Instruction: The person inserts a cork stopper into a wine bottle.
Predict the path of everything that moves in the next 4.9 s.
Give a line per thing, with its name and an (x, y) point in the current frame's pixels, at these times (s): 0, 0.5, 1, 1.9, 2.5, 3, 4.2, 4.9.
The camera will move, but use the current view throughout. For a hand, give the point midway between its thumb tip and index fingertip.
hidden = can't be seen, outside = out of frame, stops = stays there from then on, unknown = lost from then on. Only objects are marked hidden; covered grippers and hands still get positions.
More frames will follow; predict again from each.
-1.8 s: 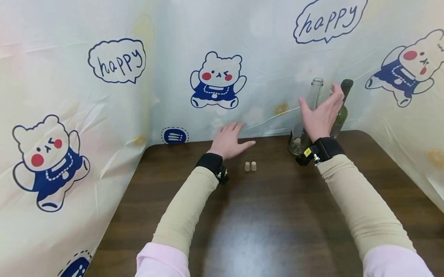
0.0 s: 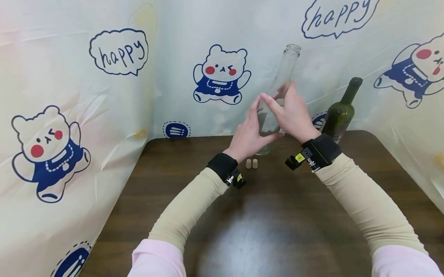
clear glass bottle: (275, 104) (258, 128) (249, 163) (245, 170) stops
small tan cork stopper: (255, 164) hidden hidden hidden hidden hidden (255, 111) (242, 118)
left hand: (266, 114) (250, 140) (243, 170) (241, 177) stops
right hand: (265, 92) (244, 112) (236, 153) (254, 133) (249, 151) (249, 161) (247, 110) (238, 118)

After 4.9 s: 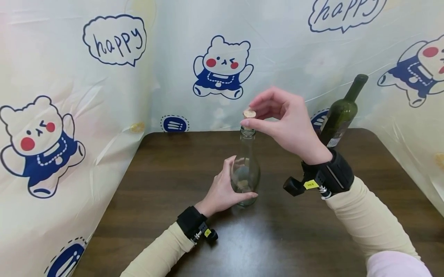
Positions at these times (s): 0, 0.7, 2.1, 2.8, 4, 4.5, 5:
clear glass bottle: (246, 168) (246, 168) (246, 167) (245, 167) (237, 162) (183, 131) (166, 132)
small tan cork stopper: (249, 115) (248, 123) (248, 124) (249, 123) (242, 119) (172, 87) (146, 90)
left hand: (242, 174) (240, 174) (242, 175) (240, 175) (233, 168) (180, 137) (161, 138)
right hand: (242, 114) (233, 116) (236, 129) (245, 140) (235, 179) (272, 179) (287, 176)

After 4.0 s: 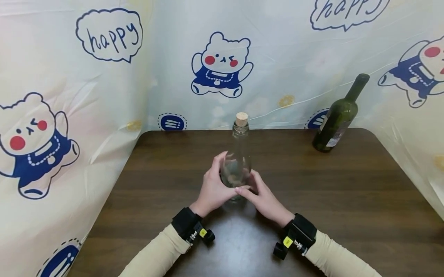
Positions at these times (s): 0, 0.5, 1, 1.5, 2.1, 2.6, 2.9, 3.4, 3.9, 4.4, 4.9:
clear glass bottle: (237, 163) (180, 131) (163, 131) stops
dark green wine bottle: (339, 116) (339, 116) (339, 116) (339, 116) (340, 118) (340, 116) (340, 115) (314, 109) (267, 141) (251, 167) (250, 174)
small tan cork stopper: (241, 119) (169, 85) (143, 88) stops
left hand: (231, 169) (177, 137) (158, 137) (157, 138) (156, 140) (155, 137) (164, 128) (214, 134) (251, 152) (248, 164) (246, 172)
right hand: (234, 179) (271, 180) (286, 177) (315, 143) (340, 99) (336, 104) (334, 101) (304, 96) (254, 130) (237, 161) (236, 168)

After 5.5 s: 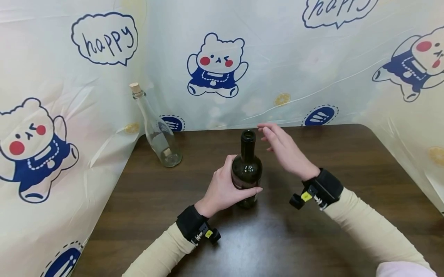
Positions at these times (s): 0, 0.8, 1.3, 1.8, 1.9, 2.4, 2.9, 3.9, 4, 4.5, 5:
small tan cork stopper: hidden hidden hidden hidden hidden hidden (258, 139) (255, 114) (257, 111) (255, 116) (251, 124)
right hand: (253, 129) (241, 151) (241, 159) unknown

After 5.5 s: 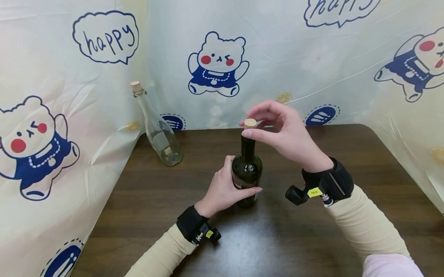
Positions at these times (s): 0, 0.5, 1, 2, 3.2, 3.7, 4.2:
dark green wine bottle: (247, 170) (247, 170) (247, 170) (247, 171) (247, 170) (237, 162) (176, 142)
small tan cork stopper: (250, 124) (249, 128) (248, 130) (248, 130) (248, 128) (229, 120) (147, 93)
left hand: (245, 174) (244, 174) (244, 174) (244, 174) (244, 174) (234, 165) (176, 145)
right hand: (241, 122) (232, 128) (236, 134) (238, 135) (240, 166) (236, 166) (234, 192)

